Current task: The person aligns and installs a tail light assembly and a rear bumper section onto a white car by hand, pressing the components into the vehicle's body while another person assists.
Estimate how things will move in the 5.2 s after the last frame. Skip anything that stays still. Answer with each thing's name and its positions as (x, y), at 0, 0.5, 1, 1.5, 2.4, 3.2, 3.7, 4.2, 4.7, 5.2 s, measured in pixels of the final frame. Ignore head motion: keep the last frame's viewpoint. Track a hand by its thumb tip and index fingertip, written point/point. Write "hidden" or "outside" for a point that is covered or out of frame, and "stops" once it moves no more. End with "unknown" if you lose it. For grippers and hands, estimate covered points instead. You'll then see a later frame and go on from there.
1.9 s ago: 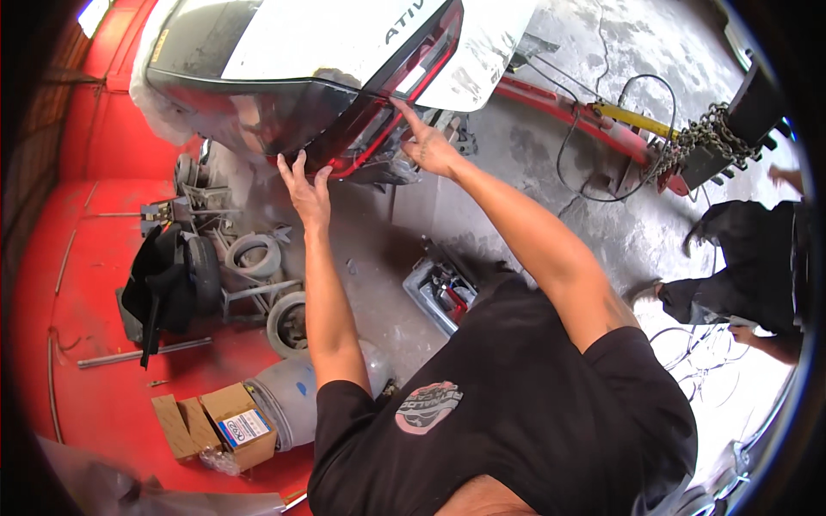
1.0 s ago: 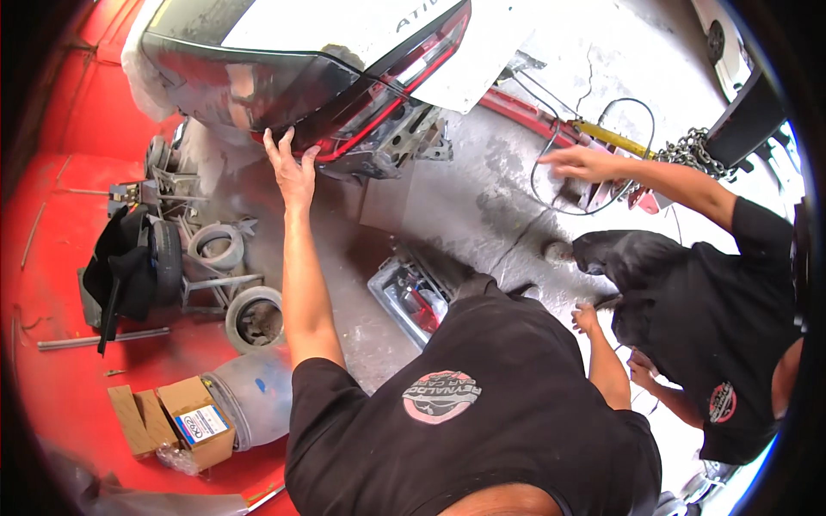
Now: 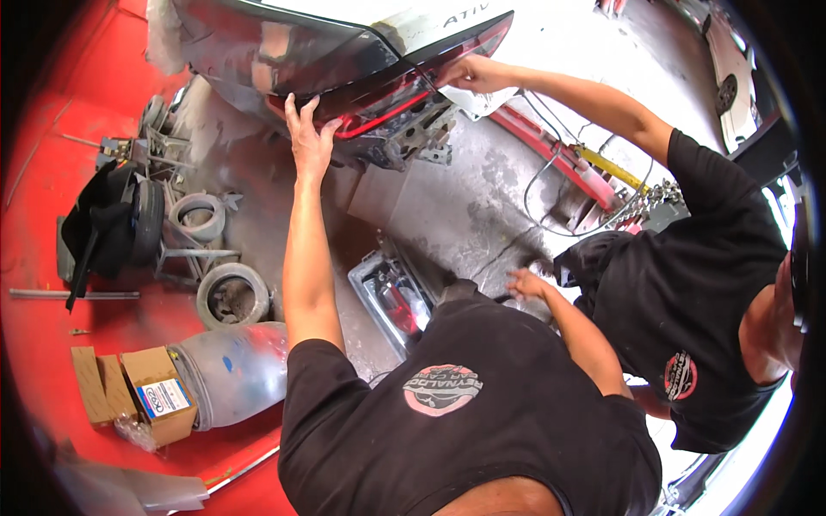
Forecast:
red and black outer tail light assembly: (365, 103) (369, 105) (370, 107) (370, 103) (369, 104) (372, 104) (369, 105) (371, 105) (369, 106) (348, 111)
right hand: (504, 281)/(505, 268) (418, 133)/(440, 99) (431, 134)/(447, 94) (432, 133)/(450, 93) (427, 123)/(448, 94) (517, 282)/(521, 272) (507, 277)/(510, 267) (512, 282)/(514, 274) (502, 268)/(501, 260) (397, 139)/(382, 100)

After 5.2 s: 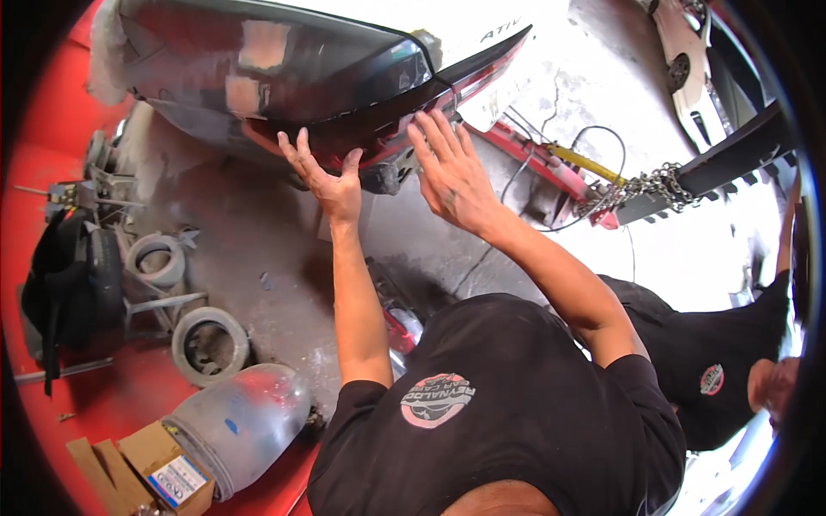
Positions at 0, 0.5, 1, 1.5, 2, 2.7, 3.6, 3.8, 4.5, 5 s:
left hand: (361, 143)/(310, 123) (373, 142)/(314, 125) (372, 144)/(316, 128) (372, 142)/(316, 124) (369, 143)/(313, 126) (354, 145)/(308, 128) (334, 138)/(281, 129) (335, 133)/(276, 128) (343, 130)/(277, 139) (346, 138)/(280, 143)
right hand: (432, 169)/(420, 123) (496, 107)/(474, 60) (472, 136)/(437, 87) (474, 131)/(458, 78) (449, 129)/(435, 81) (424, 146)/(421, 95) (422, 125)/(426, 75) (418, 125)/(423, 77) (414, 156)/(433, 111) (413, 123)/(410, 131)

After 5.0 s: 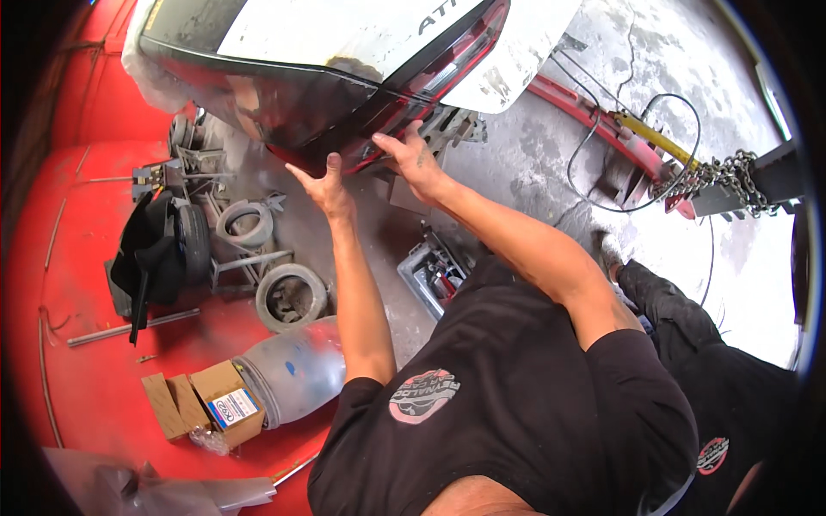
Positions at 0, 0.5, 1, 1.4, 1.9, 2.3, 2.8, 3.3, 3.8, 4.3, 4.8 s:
red and black outer tail light assembly: (359, 134) (364, 133) (362, 134) (360, 140) (355, 137) (345, 134) (342, 131) (353, 130) (362, 125) (358, 131) (368, 120)
left hand: (333, 151)/(293, 155) (338, 149)/(290, 161) (298, 160)/(289, 158) (304, 159)/(293, 159) (343, 144)/(299, 149) (339, 148)/(291, 157) (342, 143)/(293, 148) (337, 148)/(284, 163) (344, 143)/(288, 160) (345, 146)/(288, 160) (351, 139)/(293, 153)
right hand: (380, 131)/(407, 126) (377, 116)/(409, 115) (391, 110)/(392, 111) (388, 115)/(409, 113) (438, 178)/(438, 162) (554, 255)/(558, 256) (552, 233)/(555, 231) (558, 259)/(562, 256) (523, 228)/(525, 219) (555, 245)/(559, 239) (569, 251)/(572, 242)

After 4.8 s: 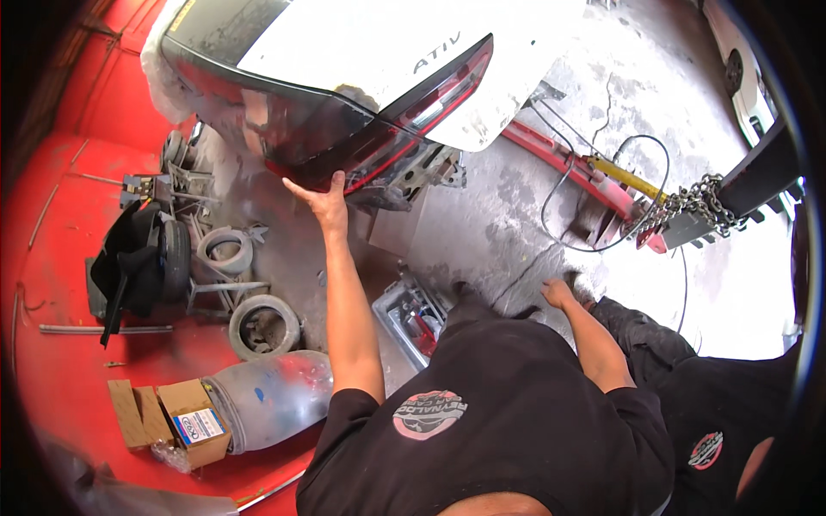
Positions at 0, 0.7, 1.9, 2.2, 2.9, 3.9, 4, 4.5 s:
right hand: (537, 285)/(540, 277) (419, 132)/(429, 85) (514, 282)/(519, 268) (499, 280)/(505, 267) (412, 196)/(437, 159) (421, 170)/(439, 127) (425, 169)/(443, 127) (424, 223)/(428, 193)

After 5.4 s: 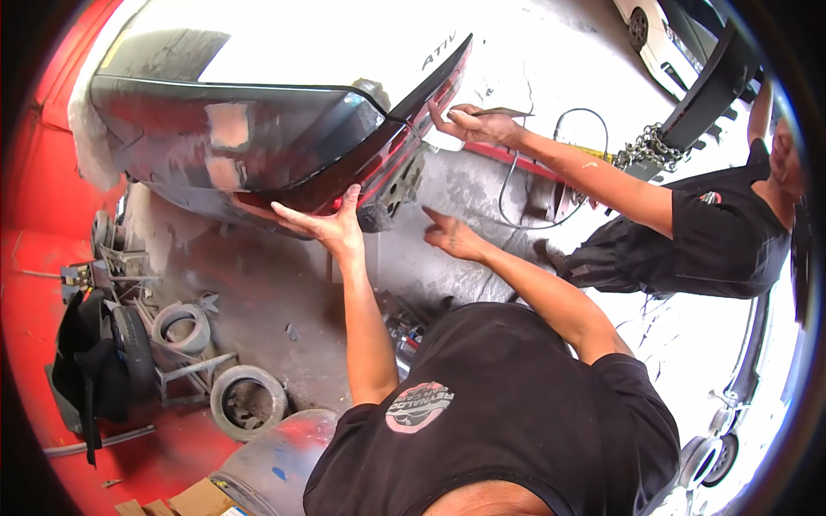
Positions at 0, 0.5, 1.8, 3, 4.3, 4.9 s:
red and black outer tail light assembly: (357, 166) (354, 174) (354, 171) (386, 152) (348, 174) (332, 187)
left hand: (360, 182)/(271, 201) (350, 183)/(274, 204) (328, 191)/(275, 206) (324, 190)/(277, 206) (302, 191)/(267, 214) (282, 197)/(259, 199)
right hand: (429, 235)/(426, 204) (377, 195)/(403, 161) (394, 174)/(409, 158) (490, 270)/(491, 259) (494, 236)/(492, 240) (498, 24)/(475, 28)

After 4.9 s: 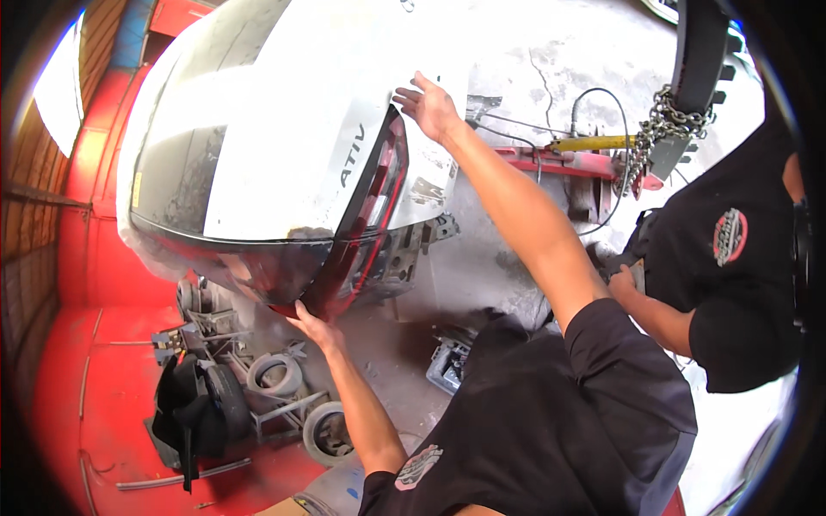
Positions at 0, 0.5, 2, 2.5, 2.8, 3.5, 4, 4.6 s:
red and black outer tail light assembly: (339, 276) (339, 279) (311, 297) (301, 307) (306, 304) (304, 307) (305, 305) (319, 300)
left hand: (297, 299)/(286, 298) (296, 304)/(288, 296) (288, 306)/(296, 284) (281, 311)/(287, 294) (286, 308)/(295, 293) (285, 312)/(293, 294) stops
right hand: (419, 69)/(410, 78) (423, 48)/(402, 63) (515, 345)/(511, 347) (430, 169)/(415, 157) (396, 117)/(382, 99) (390, 117)/(382, 115) (414, 147)/(396, 134) (526, 328)/(525, 323)

